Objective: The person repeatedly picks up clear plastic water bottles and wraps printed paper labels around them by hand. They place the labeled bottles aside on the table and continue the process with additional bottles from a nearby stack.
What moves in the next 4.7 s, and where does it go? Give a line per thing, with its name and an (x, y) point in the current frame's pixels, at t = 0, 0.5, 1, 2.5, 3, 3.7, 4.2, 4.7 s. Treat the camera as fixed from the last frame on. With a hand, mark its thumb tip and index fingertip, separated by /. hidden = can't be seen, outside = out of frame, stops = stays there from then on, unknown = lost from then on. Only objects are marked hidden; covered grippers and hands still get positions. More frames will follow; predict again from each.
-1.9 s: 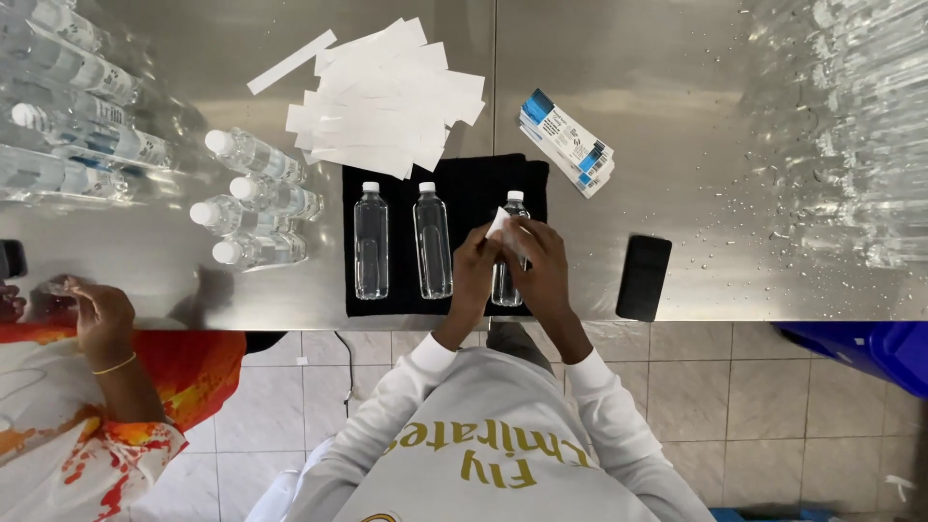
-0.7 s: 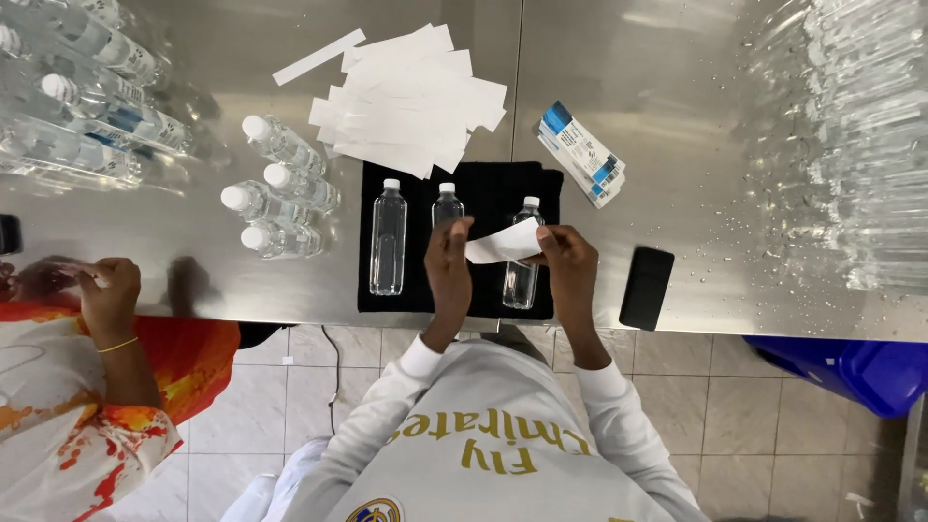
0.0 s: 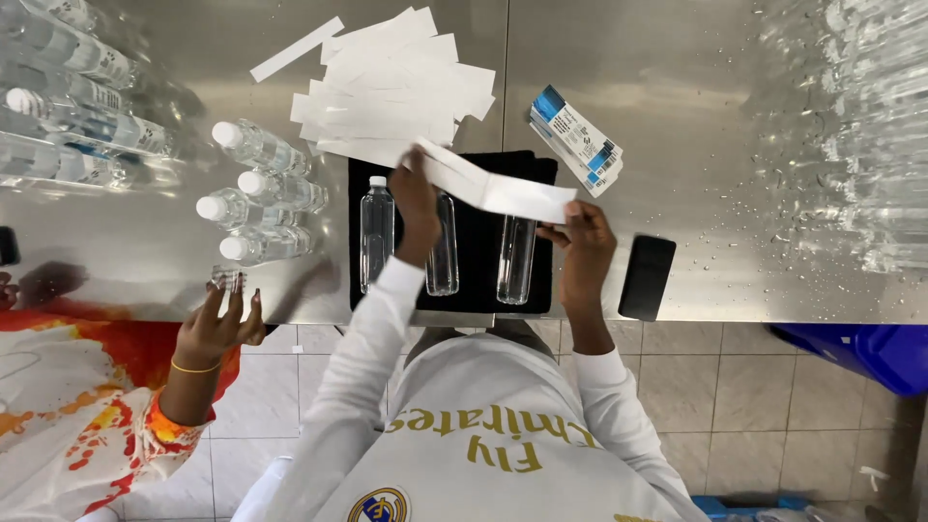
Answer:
clear water bottle: (516, 254) (516, 254) (516, 254) (516, 254) (516, 254) (534, 239) (378, 308) (248, 258)
blue and white printed label: (528, 200) (521, 200) (523, 257) (514, 281) (502, 274) (496, 258) hidden hidden
left hand: (420, 145)/(440, 149) (493, 197)/(514, 197) (519, 251)/(519, 251) (501, 279)/(492, 290) (498, 280)/(493, 289) (470, 283)/(432, 255) (431, 313)/(389, 275) (301, 241)/(259, 254)
right hand: (571, 208)/(563, 205) (524, 260)/(512, 251) (580, 278)/(579, 262) (535, 283)/(538, 283) (531, 282)/(549, 265) (501, 260)/(525, 233) (402, 322)/(396, 266) (584, 161)/(585, 145)

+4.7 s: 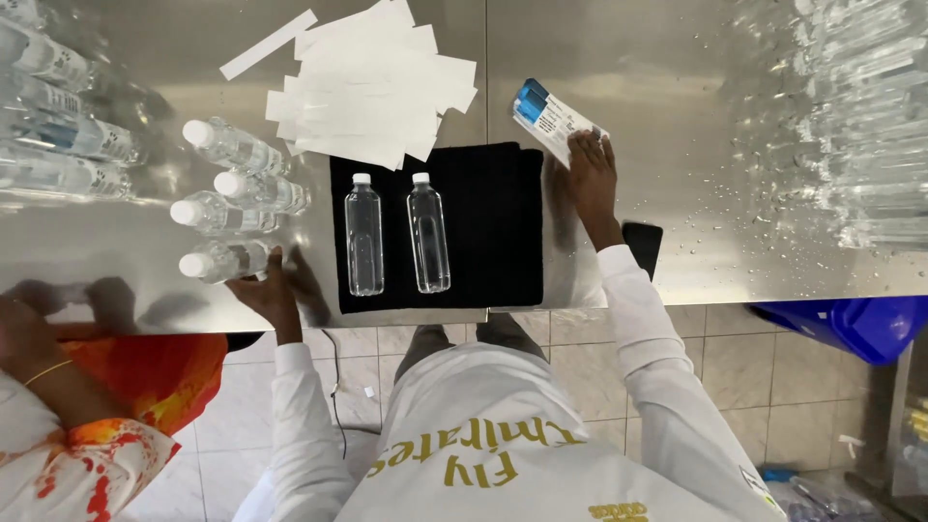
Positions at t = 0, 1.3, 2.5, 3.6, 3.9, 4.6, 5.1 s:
blue and white printed label: (558, 125) (486, 294) (471, 280) (441, 245) (444, 291) (439, 268) (436, 268)
left hand: (284, 242)/(241, 257) (470, 266)/(472, 255) (453, 254)/(470, 248) (434, 248)/(439, 233) (447, 289)/(432, 236) (420, 274)/(416, 277) (415, 281)/(414, 280)
right hand: (570, 152)/(570, 136) (485, 268)/(489, 261) (478, 264)/(471, 259) (482, 296)/(461, 267) (456, 272)/(462, 262) (455, 263)/(466, 259) (446, 264)/(455, 264)

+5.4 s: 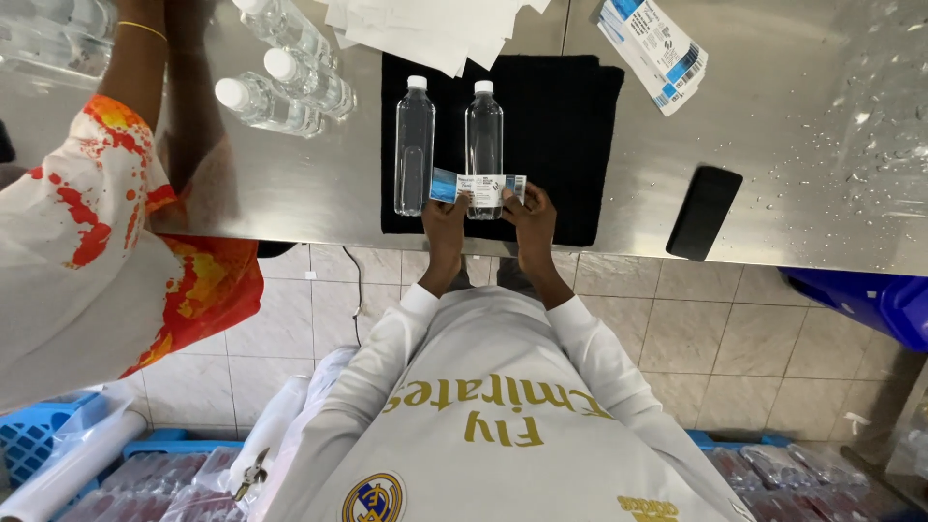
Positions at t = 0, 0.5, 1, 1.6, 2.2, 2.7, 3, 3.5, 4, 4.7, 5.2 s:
clear water bottle: (484, 148) (488, 154) (474, 167) (269, 193) (269, 160) stops
blue and white printed label: (478, 190) (471, 188) (461, 203) hidden hidden hidden hidden hidden hidden hidden hidden
blue and white printed label: hidden hidden hidden (645, 35) (596, 93) (540, 188) (536, 210) (478, 206) (526, 185) (574, 138) (543, 144)
left hand: (467, 193)/(462, 190) (472, 195)/(466, 201) (465, 238)/(426, 198) (337, 176)/(285, 176) (371, 177)/(322, 181) (514, 176)/(519, 166) (524, 191)/(527, 183) (449, 148)/(454, 143) (450, 195)/(460, 169) (433, 69)/(453, 65) (506, 180)/(504, 139)
right hand: (502, 191)/(511, 183) (490, 167)/(496, 165) (457, 211)/(468, 170) (637, 64)/(654, 28) (629, 115)/(630, 103) (538, 194)/(550, 169) (533, 199)/(536, 185) (514, 264)/(513, 248) (551, 187)/(550, 183) (616, 159)/(615, 152) (560, 146)/(559, 132)

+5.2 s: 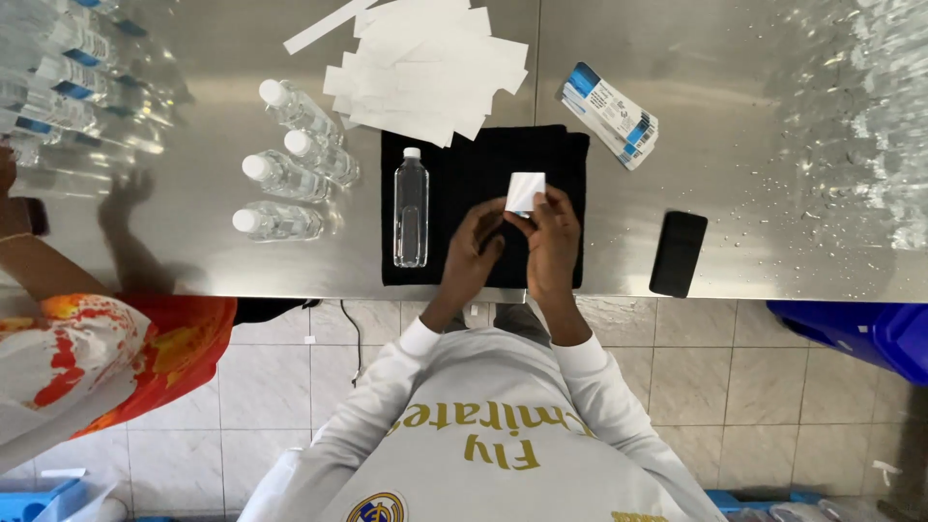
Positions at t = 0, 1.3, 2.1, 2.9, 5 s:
blue and white printed label: (525, 194) (412, 241) (414, 242) (394, 234) hidden
left hand: (494, 228)/(490, 193) (393, 239)/(391, 240) stops
right hand: (540, 195)/(538, 184) (435, 247)/(443, 241) (431, 248)/(437, 245) (413, 243)/(430, 210) (871, 232)/(913, 235)

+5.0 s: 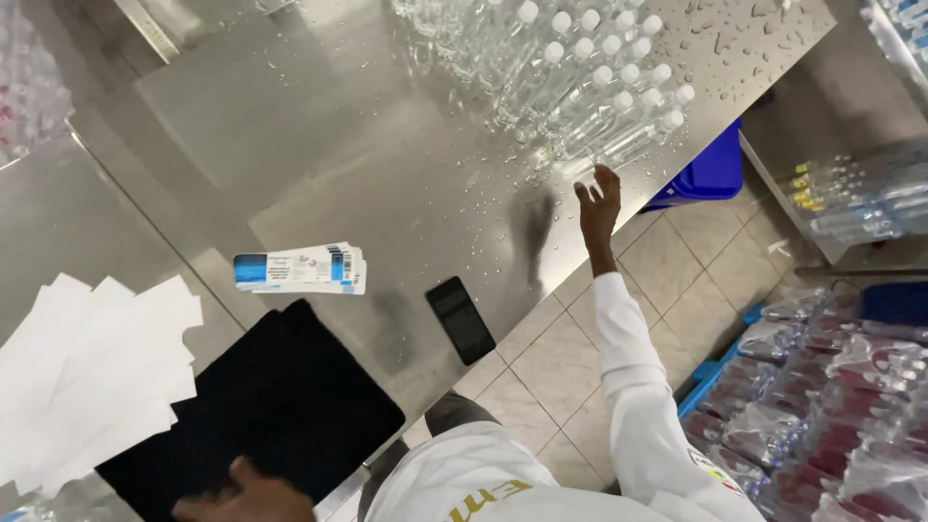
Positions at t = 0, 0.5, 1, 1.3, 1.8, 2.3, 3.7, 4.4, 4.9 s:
clear water bottle: hidden (516, 94) (529, 142) (420, 281) (223, 490) (169, 521) outside stops
clear water bottle: hidden hidden (558, 121) (442, 249) (254, 460) (246, 463) stops
clear water bottle: hidden (573, 146) (569, 153) (474, 271) (288, 420) (303, 402) stops
blue and white printed label: hidden hidden hidden hidden hidden hidden (325, 383) (275, 487) (261, 490)
right hand: (573, 185)/(599, 167) (543, 162)/(584, 140) (528, 172)/(545, 156) (447, 311)/(449, 272) (280, 448)/(303, 399) (307, 407)/(325, 366) (314, 400)/(307, 375) (332, 500)/(336, 482) (273, 461)/(278, 448)

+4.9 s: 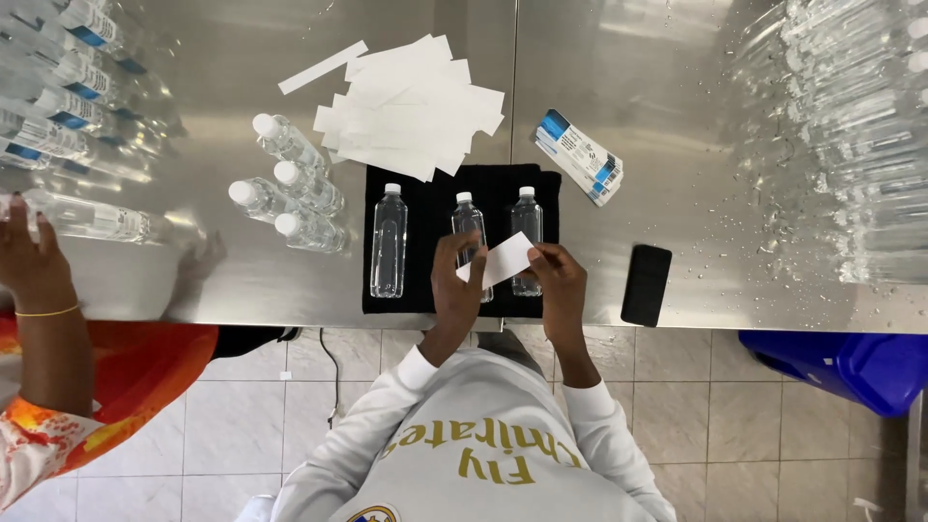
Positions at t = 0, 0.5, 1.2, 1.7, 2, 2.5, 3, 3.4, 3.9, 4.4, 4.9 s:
blue and white printed label: (497, 261) (528, 273) (543, 269) (530, 239) (555, 229) (553, 241) (559, 242) (564, 275) (574, 226) (575, 220) (535, 243)
left hand: (490, 252)/(485, 234) (532, 258)/(532, 234) (550, 280)/(551, 253) (549, 276)/(547, 259) (543, 265)/(546, 249) (539, 247)/(545, 238) (542, 251)/(554, 240) (557, 267)/(559, 250) (419, 141)/(425, 142) (551, 247)/(555, 212) (512, 240)/(502, 235)
right hand: (530, 247)/(526, 246) (542, 247)/(534, 249) (559, 254)/(556, 264) (558, 254)/(553, 259) (551, 255)/(548, 256) (561, 248)/(559, 234) (557, 262)/(560, 255) (555, 272)/(555, 268) (600, 250)/(597, 247) (578, 228)/(581, 211) (549, 264)/(547, 259)

